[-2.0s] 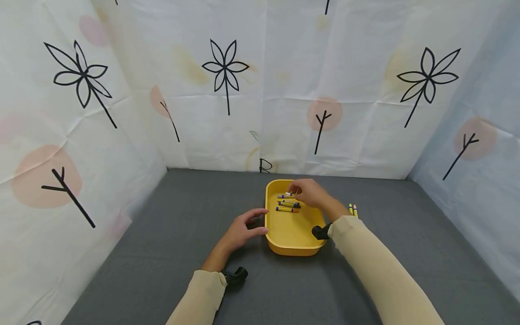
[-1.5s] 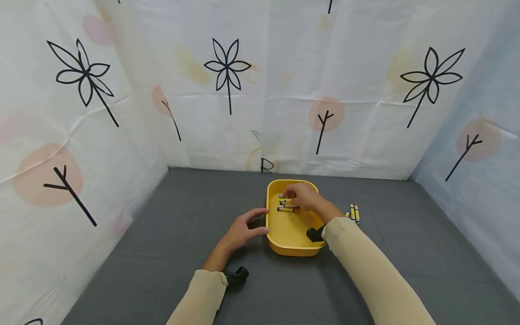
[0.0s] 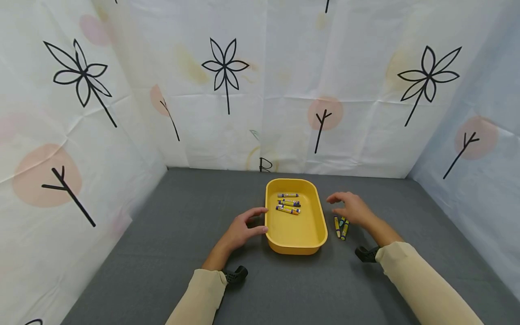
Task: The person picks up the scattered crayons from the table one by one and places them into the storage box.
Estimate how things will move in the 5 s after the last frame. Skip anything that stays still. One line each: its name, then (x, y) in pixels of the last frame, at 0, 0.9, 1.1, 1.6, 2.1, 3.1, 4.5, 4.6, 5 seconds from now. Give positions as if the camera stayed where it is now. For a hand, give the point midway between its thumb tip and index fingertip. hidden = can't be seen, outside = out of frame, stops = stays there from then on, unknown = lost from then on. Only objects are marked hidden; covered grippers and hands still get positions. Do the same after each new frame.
yellow-wrapped crayon with dark tip: (336, 227) (336, 227) (337, 227) (336, 225) (335, 220) (311, 190) (288, 199) stops
right hand: (329, 208) (332, 222) (332, 221) (333, 216) (333, 216) (310, 191) (297, 187) (300, 186) (318, 190)

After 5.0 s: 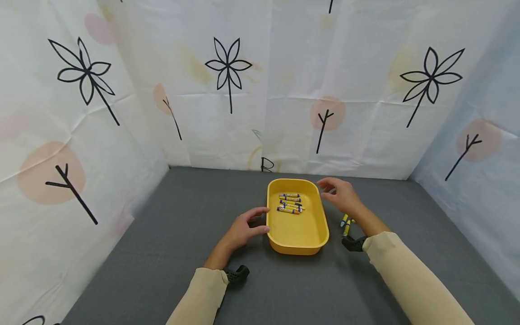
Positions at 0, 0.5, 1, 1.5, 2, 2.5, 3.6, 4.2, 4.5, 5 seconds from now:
yellow-wrapped crayon with light blue tip: (344, 220) (344, 220) (344, 220) (346, 217) (344, 216) (340, 217) (317, 188) (300, 196) (293, 202) (290, 223)
right hand: (320, 190) (336, 204) (343, 212) (342, 213) (341, 211) (338, 210) (316, 185) (294, 192) (290, 200) (288, 200)

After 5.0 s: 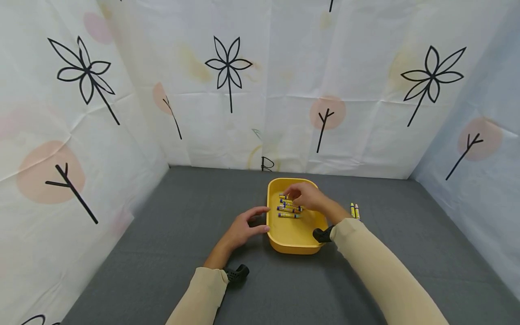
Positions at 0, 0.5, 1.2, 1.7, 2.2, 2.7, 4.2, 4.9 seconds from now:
yellow-wrapped crayon with green tip: (346, 231) (346, 231) (346, 231) (346, 231) (347, 228) (347, 227) (339, 213) (320, 185)
right hand: (288, 200) (307, 190) (332, 209) (344, 220) (347, 224) (345, 226) (338, 212) (318, 184)

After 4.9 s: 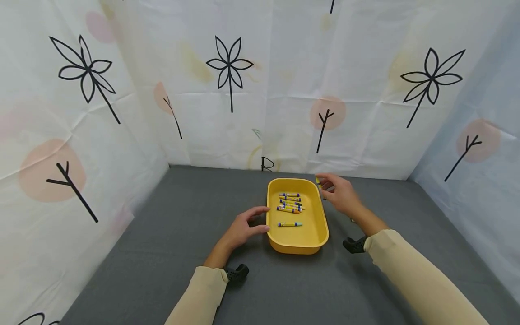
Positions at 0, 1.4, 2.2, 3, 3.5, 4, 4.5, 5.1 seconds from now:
yellow-wrapped crayon with green tip: (320, 185) (291, 202) (290, 213) stops
right hand: (318, 184) (290, 202) (326, 190) (345, 203) stops

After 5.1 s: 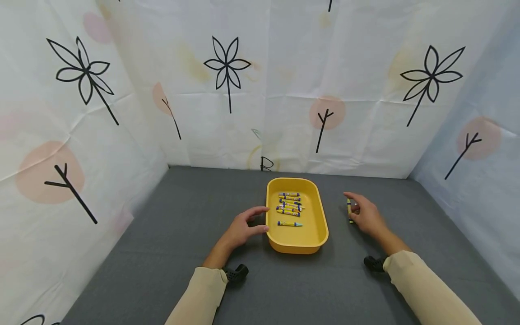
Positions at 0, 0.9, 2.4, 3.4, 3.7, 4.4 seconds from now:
yellow-wrapped crayon: (349, 209) (344, 201) (294, 204) (289, 219) stops
right hand: (348, 205) (343, 197) (288, 203) (299, 192) (315, 190) (348, 203)

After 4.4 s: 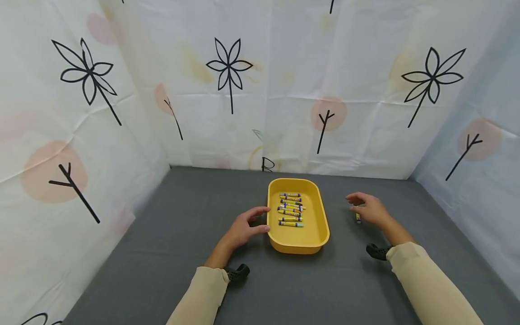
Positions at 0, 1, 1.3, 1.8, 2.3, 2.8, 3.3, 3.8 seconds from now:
yellow-wrapped crayon: (358, 218) (357, 213) (358, 214) (359, 213) (357, 211) (345, 198) (319, 186) (304, 190)
right hand: (349, 203) (356, 208) (356, 211) (357, 209) (357, 207) (346, 195) (319, 182) (300, 186)

